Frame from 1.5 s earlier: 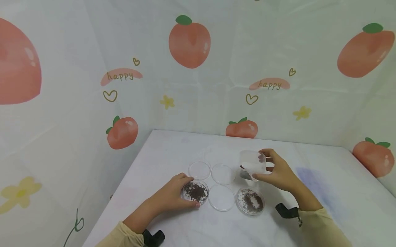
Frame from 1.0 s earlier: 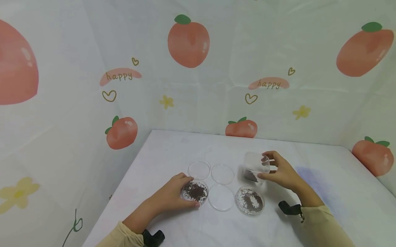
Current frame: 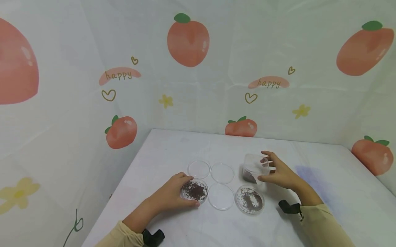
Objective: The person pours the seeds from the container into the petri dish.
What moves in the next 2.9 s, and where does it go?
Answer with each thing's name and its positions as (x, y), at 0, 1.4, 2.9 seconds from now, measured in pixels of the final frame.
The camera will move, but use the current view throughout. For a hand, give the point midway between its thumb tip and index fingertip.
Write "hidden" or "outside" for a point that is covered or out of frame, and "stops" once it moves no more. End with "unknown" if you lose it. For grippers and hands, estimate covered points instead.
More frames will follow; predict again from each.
right hand: (259, 165) (226, 198) (225, 201)

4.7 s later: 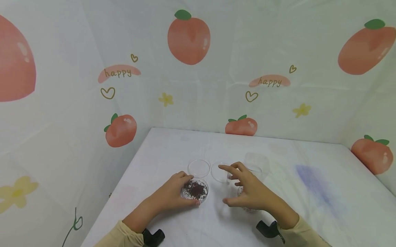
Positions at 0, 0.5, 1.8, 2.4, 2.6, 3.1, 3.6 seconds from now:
clear petri dish lid: (223, 184) (220, 185) (210, 190) (203, 191) (201, 192) (197, 192) (196, 192)
right hand: (220, 185) (220, 187) (212, 197) (204, 197) (202, 197) (196, 197) (195, 197)

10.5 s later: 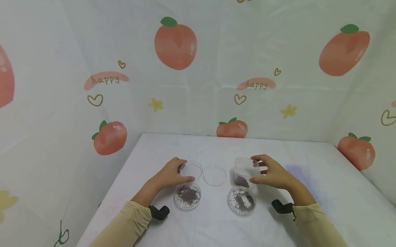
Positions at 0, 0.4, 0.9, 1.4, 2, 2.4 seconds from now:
clear plastic seed container: (246, 172) (245, 168) (231, 161) (216, 161) (205, 162) (202, 162)
right hand: (250, 170) (247, 167) (232, 162) (213, 161) (203, 162) (199, 163)

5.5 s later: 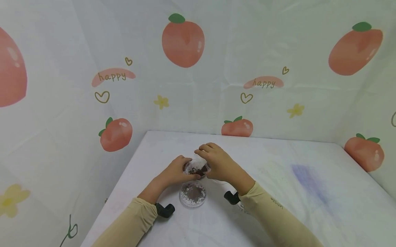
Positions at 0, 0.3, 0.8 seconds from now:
clear plastic seed container: (202, 163) (204, 162) (213, 159)
right hand: (199, 164) (201, 163) (212, 158)

